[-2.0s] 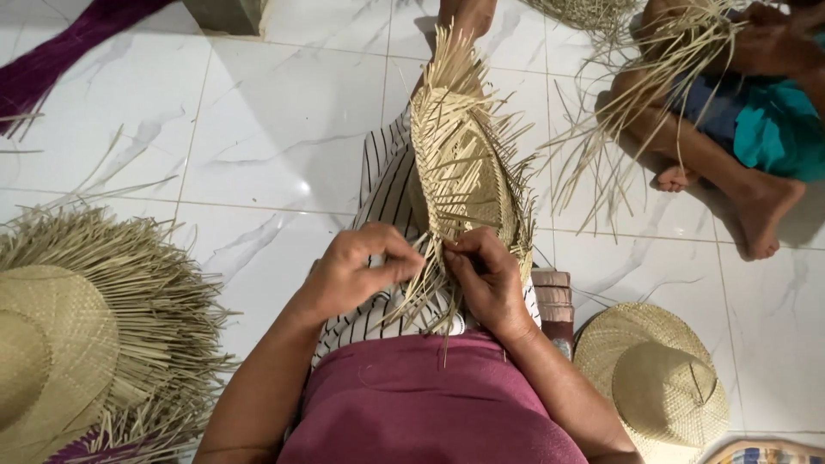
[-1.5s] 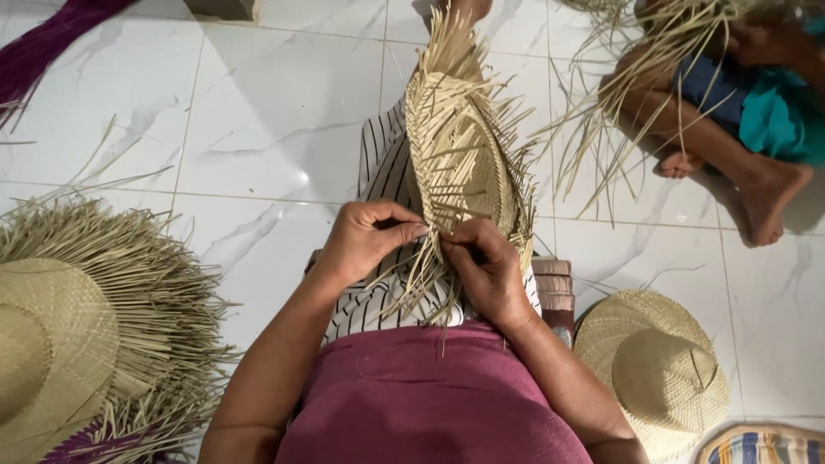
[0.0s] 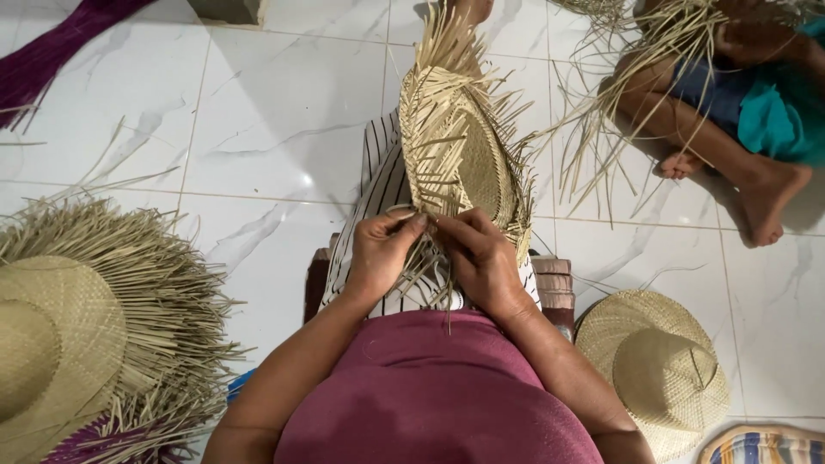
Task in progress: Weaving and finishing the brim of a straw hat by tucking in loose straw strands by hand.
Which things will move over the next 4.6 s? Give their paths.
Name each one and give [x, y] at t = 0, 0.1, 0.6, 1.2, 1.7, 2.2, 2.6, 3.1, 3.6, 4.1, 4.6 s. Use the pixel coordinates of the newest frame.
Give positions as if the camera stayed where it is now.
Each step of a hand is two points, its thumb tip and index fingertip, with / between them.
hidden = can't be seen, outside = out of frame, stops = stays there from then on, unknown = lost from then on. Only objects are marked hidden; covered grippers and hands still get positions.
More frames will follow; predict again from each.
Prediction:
left hand: [425, 214]/[433, 218] [417, 212]/[423, 223] [398, 207]/[398, 210] [400, 213]/[403, 218] [408, 218]/[406, 214] [404, 221]/[403, 215] [408, 226]/[405, 221] [413, 229]/[405, 225] [411, 237]/[414, 220] [403, 232]/[425, 215] [413, 236]/[424, 215]
right hand: [447, 237]/[434, 222] [444, 243]/[426, 221] [464, 245]/[443, 224] [475, 247]/[450, 220] [444, 249]/[429, 235] [440, 246]/[426, 233] [441, 245]/[427, 236] [444, 245]/[433, 238] [441, 246]/[435, 243] [442, 243]/[435, 242] [429, 244]/[434, 238]

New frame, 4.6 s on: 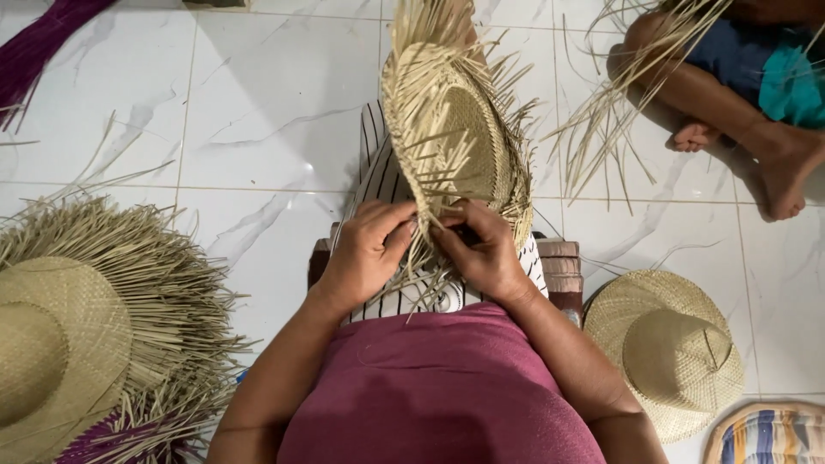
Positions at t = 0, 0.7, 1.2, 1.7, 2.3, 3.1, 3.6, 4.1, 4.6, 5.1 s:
left hand: [412, 227]/[422, 205] [401, 212]/[421, 206] [411, 241]/[421, 237] [407, 222]/[404, 219] [410, 218]/[406, 211] [419, 217]/[397, 203] [418, 234]/[412, 254] [408, 215]/[410, 220] [403, 212]/[401, 215] [402, 210]/[400, 206]
right hand: [429, 234]/[433, 228] [437, 229]/[442, 226] [435, 226]/[440, 224] [431, 229]/[436, 225] [435, 231]/[437, 225] [430, 236]/[427, 230] [440, 234]/[427, 221] [441, 241]/[425, 222] [470, 246]/[448, 227] [470, 246]/[449, 228]

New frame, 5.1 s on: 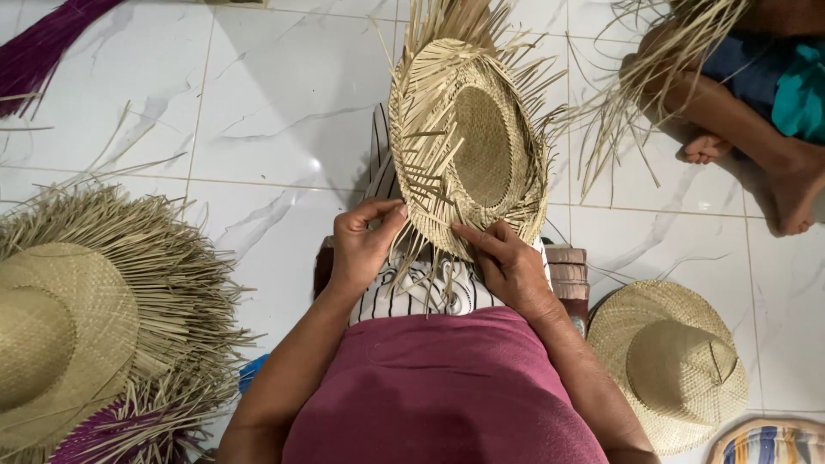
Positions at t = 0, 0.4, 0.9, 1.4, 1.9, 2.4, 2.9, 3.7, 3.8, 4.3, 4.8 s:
left hand: [409, 210]/[408, 205] [413, 211]/[411, 206] [406, 203]/[409, 209] [417, 208]/[415, 209] [415, 207]/[417, 207] [421, 214]/[421, 212] [415, 221]/[426, 208] [419, 220]/[436, 202] [417, 222]/[423, 192] [400, 210]/[419, 205] [412, 234]/[412, 232]
right hand: [476, 247]/[456, 228] [478, 247]/[455, 229] [481, 249]/[454, 230] [481, 248]/[462, 232] [459, 232]/[442, 221] [452, 233]/[440, 224] [452, 233]/[441, 226] [447, 228]/[446, 224] stops

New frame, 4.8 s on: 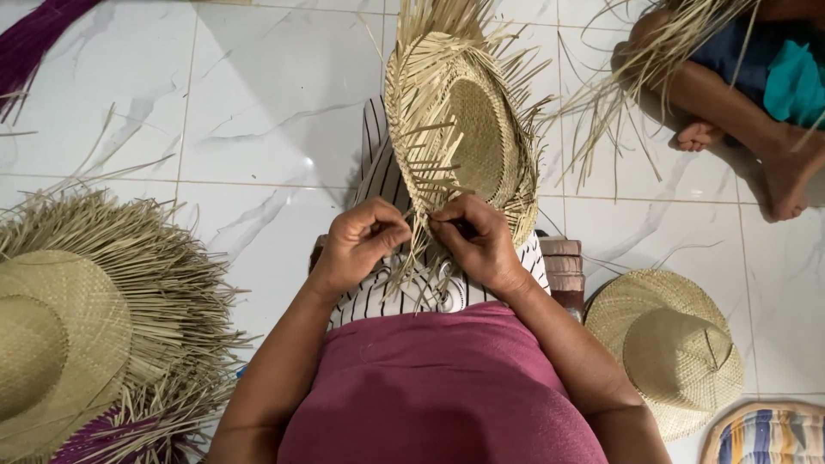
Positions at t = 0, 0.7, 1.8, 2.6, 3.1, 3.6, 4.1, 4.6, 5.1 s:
left hand: [406, 233]/[405, 231] [408, 214]/[404, 209] [413, 209]/[416, 206] [408, 215]/[404, 213] [402, 197]/[401, 214] [399, 198]/[402, 211] [409, 222]/[402, 213] [414, 217]/[404, 217] [396, 200]/[398, 208]
right hand: [435, 225]/[437, 221] [433, 228]/[434, 222] [432, 225]/[419, 212] [461, 235]/[437, 219] [461, 234]/[436, 217] [458, 237]/[435, 221] [460, 236]/[435, 220] [454, 245]/[436, 236] [456, 245]/[438, 233]

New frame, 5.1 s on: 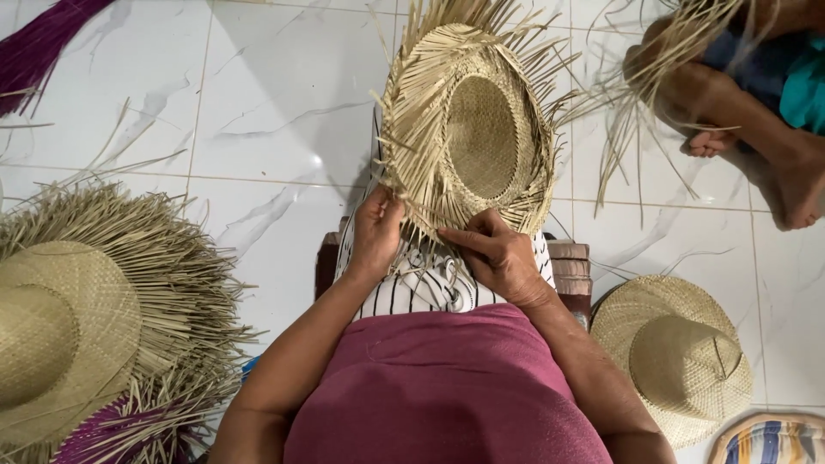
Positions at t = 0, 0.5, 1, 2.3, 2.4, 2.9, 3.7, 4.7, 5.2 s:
left hand: [401, 197]/[403, 205] [422, 214]/[421, 197] [428, 212]/[416, 186] [451, 223]/[421, 182] [439, 226]/[415, 186] [429, 221]/[414, 203] [421, 212]/[420, 212] [404, 139]/[405, 159] [403, 108]/[404, 137]

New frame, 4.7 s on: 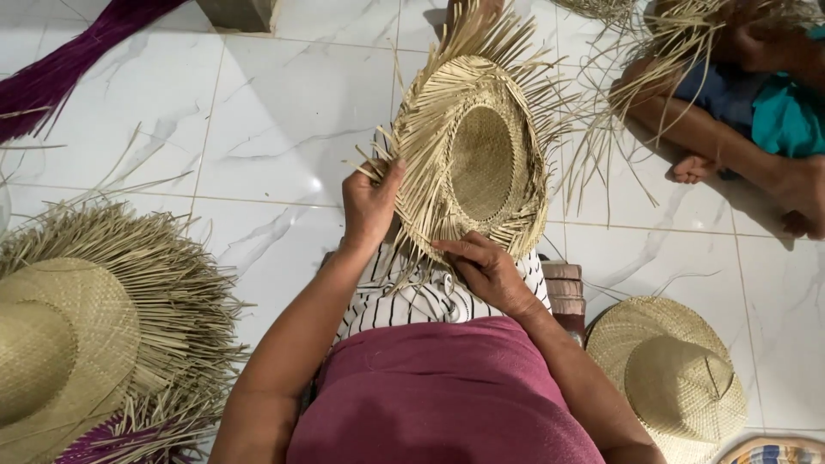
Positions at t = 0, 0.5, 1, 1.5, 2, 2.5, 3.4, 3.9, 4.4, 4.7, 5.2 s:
partly woven straw hat: [469, 157] [471, 155] [469, 155] [469, 154] [471, 154] [470, 148] [451, 171] stops
left hand: [402, 161]/[402, 180] [401, 133]/[401, 160] [404, 226]/[409, 217] [410, 213]/[408, 225] [402, 178]/[395, 195] [330, 150]/[364, 162] [425, 236]/[422, 228] [423, 248]/[416, 233] [429, 252]/[417, 240] [421, 256]/[422, 245] [418, 255]/[427, 245]
right hand: [458, 257]/[436, 244] [457, 257]/[437, 244] [457, 256]/[438, 241] [456, 256]/[435, 242] [458, 256]/[437, 242] [462, 252]/[446, 235] [469, 264]/[453, 255] [461, 262]/[448, 254] [456, 261]/[446, 254] stops

